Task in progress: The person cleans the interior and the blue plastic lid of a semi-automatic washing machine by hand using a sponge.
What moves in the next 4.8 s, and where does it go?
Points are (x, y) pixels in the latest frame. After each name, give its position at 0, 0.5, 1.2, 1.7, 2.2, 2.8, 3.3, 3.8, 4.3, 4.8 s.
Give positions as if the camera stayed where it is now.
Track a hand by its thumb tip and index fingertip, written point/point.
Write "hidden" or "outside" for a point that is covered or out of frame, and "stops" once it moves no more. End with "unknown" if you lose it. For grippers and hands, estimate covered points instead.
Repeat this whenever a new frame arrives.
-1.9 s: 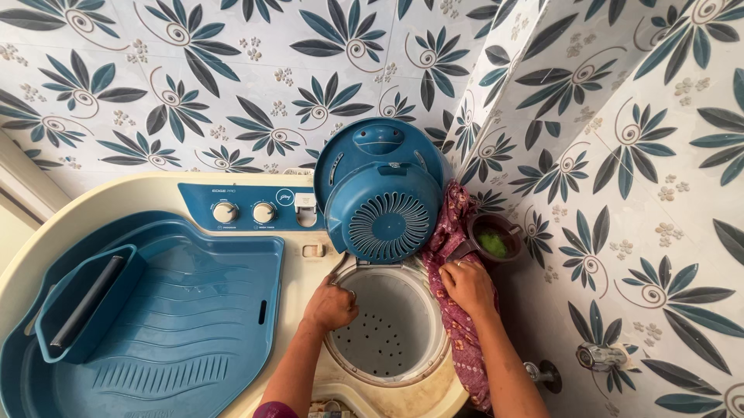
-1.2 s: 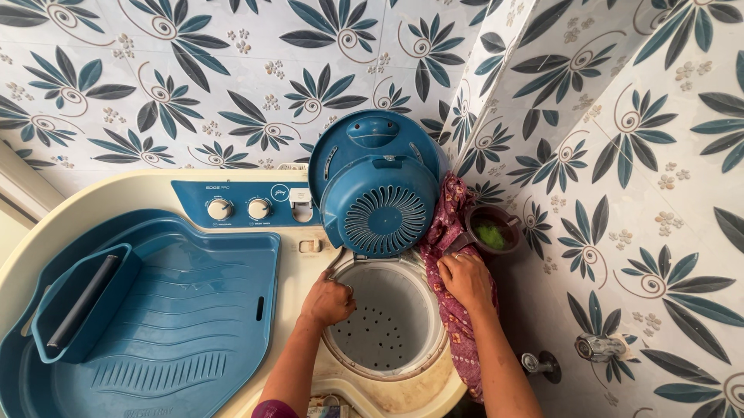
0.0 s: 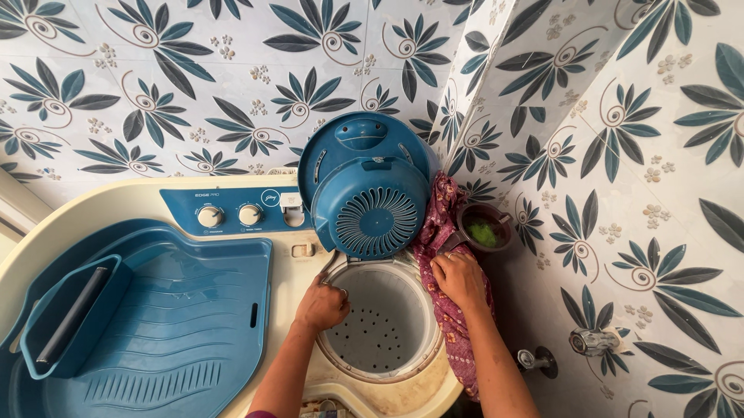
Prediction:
green mesh scrubber: (482, 233) (482, 233) (482, 233) (475, 224) (480, 224) (417, 167) (392, 163) (386, 169) (353, 176) (386, 154)
left hand: (347, 304)/(339, 309) (372, 294)/(369, 298) (435, 270)/(443, 243) (439, 266)/(450, 248) (361, 211)/(361, 179) (314, 211)/(310, 204) (311, 212)/(313, 216) (324, 199)/(310, 187) (349, 223)/(315, 174) (349, 224)/(316, 176)
right hand: (433, 262)/(439, 263) (449, 249)/(448, 244) (469, 244)/(468, 236) (481, 232)/(480, 215) (474, 226)/(482, 212) (429, 170)/(438, 161) (389, 190)/(386, 170) (391, 185)/(377, 166) (363, 193)/(347, 177) (402, 168)/(390, 144)

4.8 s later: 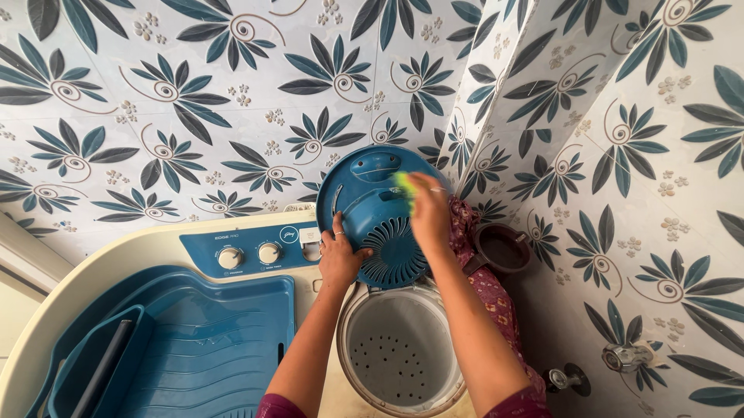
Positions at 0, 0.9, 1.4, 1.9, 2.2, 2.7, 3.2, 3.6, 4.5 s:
green mesh scrubber: (405, 186) (387, 191) (401, 196) (441, 195) (404, 200) (422, 201) (437, 211) (416, 197) (407, 193)
right hand: (420, 198)/(408, 176) (403, 195)/(388, 191) (413, 203)/(401, 194) (451, 187)/(445, 182) (413, 209)/(407, 193) (429, 213)/(421, 194) (433, 208)/(434, 203) (421, 212)/(411, 192) (414, 196)/(412, 184)

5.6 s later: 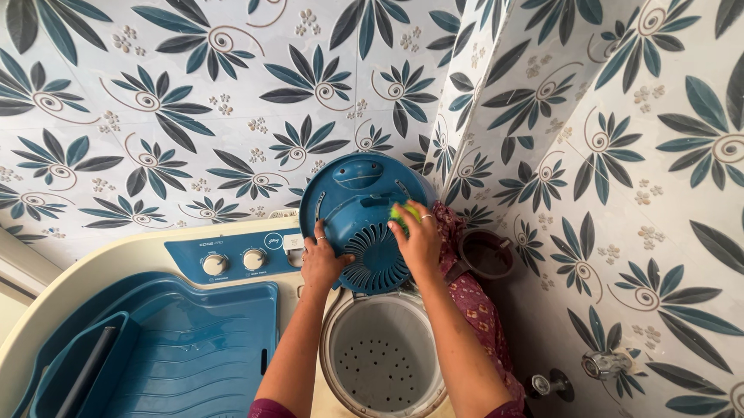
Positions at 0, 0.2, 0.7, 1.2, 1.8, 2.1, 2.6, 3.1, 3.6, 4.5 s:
green mesh scrubber: (402, 214) (406, 223) (395, 231) (402, 235) (453, 242) (474, 244) (353, 217) (412, 217) (374, 215) (340, 209)
right hand: (396, 223)/(400, 208) (406, 228)/(403, 216) (395, 231)/(395, 225) (402, 238)/(406, 231) (473, 259)/(473, 254) (467, 226)/(461, 231) (358, 215)/(348, 211) (417, 228)/(412, 209) (383, 226)/(369, 211) (341, 214)/(340, 204)

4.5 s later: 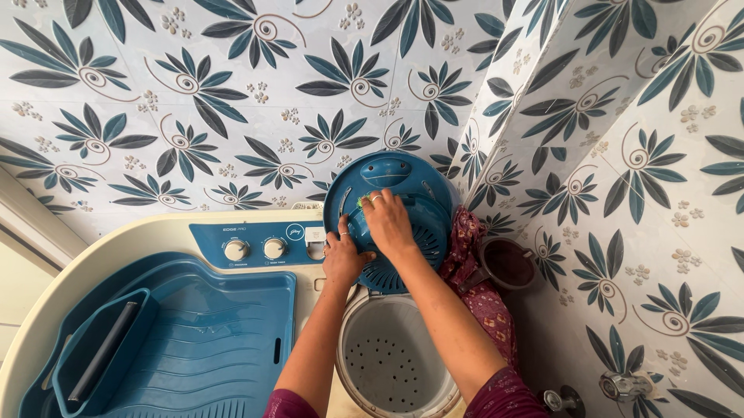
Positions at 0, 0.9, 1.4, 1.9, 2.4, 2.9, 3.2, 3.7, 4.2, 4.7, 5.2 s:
green mesh scrubber: (367, 202) (406, 207) (415, 213) (427, 209) (433, 210) (431, 210) (442, 218) (437, 218) (435, 215) (421, 211) (416, 211)
right hand: (368, 208)/(367, 197) (410, 223)/(405, 204) (420, 220)/(421, 207) (426, 207)/(430, 208) (437, 217)/(435, 207) (438, 224)/(431, 204) (443, 233)/(442, 211) (440, 236)/(437, 210) (437, 237)/(433, 207) (424, 236)/(415, 206) (418, 232)/(406, 205)

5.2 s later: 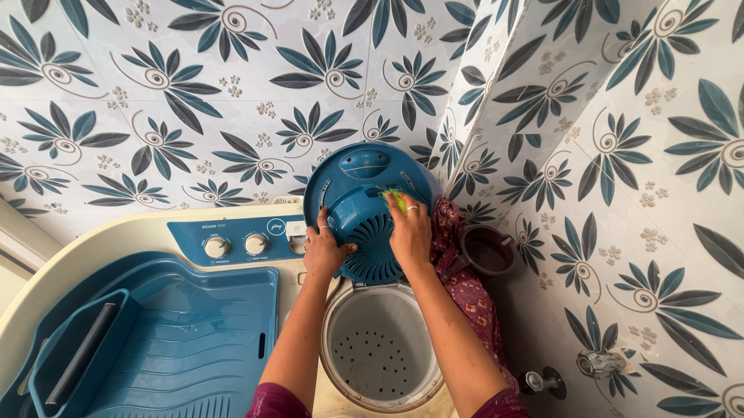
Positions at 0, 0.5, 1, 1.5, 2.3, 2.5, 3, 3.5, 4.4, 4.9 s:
green mesh scrubber: (396, 201) (388, 199) (346, 226) (390, 209) (380, 240) (386, 228) (388, 238) (388, 243) (388, 242) (408, 229)
left hand: (356, 252)/(323, 207) (356, 250)/(319, 210) (354, 260)/(313, 228) stops
right hand: (399, 222)/(386, 195) (394, 221)/(380, 195) (354, 243)/(336, 226) (395, 228)/(378, 204) (384, 255)/(374, 232) (386, 244)/(376, 219) (389, 254)/(380, 227) (392, 260)/(383, 233) (379, 259)/(383, 232) (405, 251)/(407, 216)

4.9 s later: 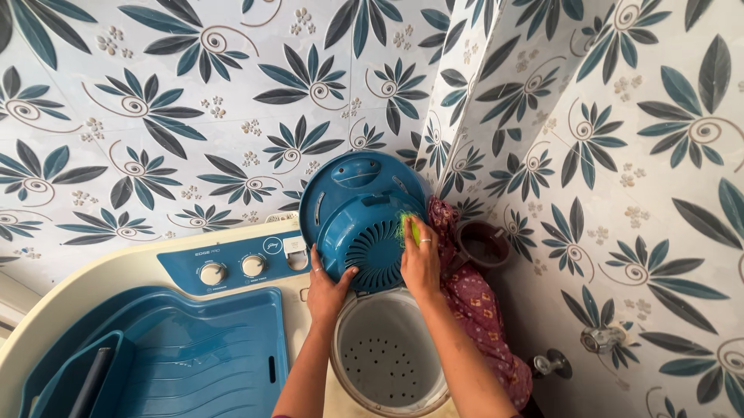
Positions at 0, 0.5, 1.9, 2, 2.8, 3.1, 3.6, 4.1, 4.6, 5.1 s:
green mesh scrubber: (408, 229) (397, 210) (467, 219) (432, 197) (385, 201) (380, 201) (355, 220) (365, 215) (361, 231) (367, 249)
left hand: (358, 268)/(311, 244) (349, 278)/(305, 259) stops
right hand: (407, 251)/(406, 217) (400, 228)/(397, 198) (466, 202)/(458, 207) (433, 181)/(423, 182) (385, 197)/(374, 190) (385, 200)/(370, 190) (365, 225)/(353, 222) (368, 234)/(356, 216) (373, 246)/(353, 229) (380, 262)/(359, 250)

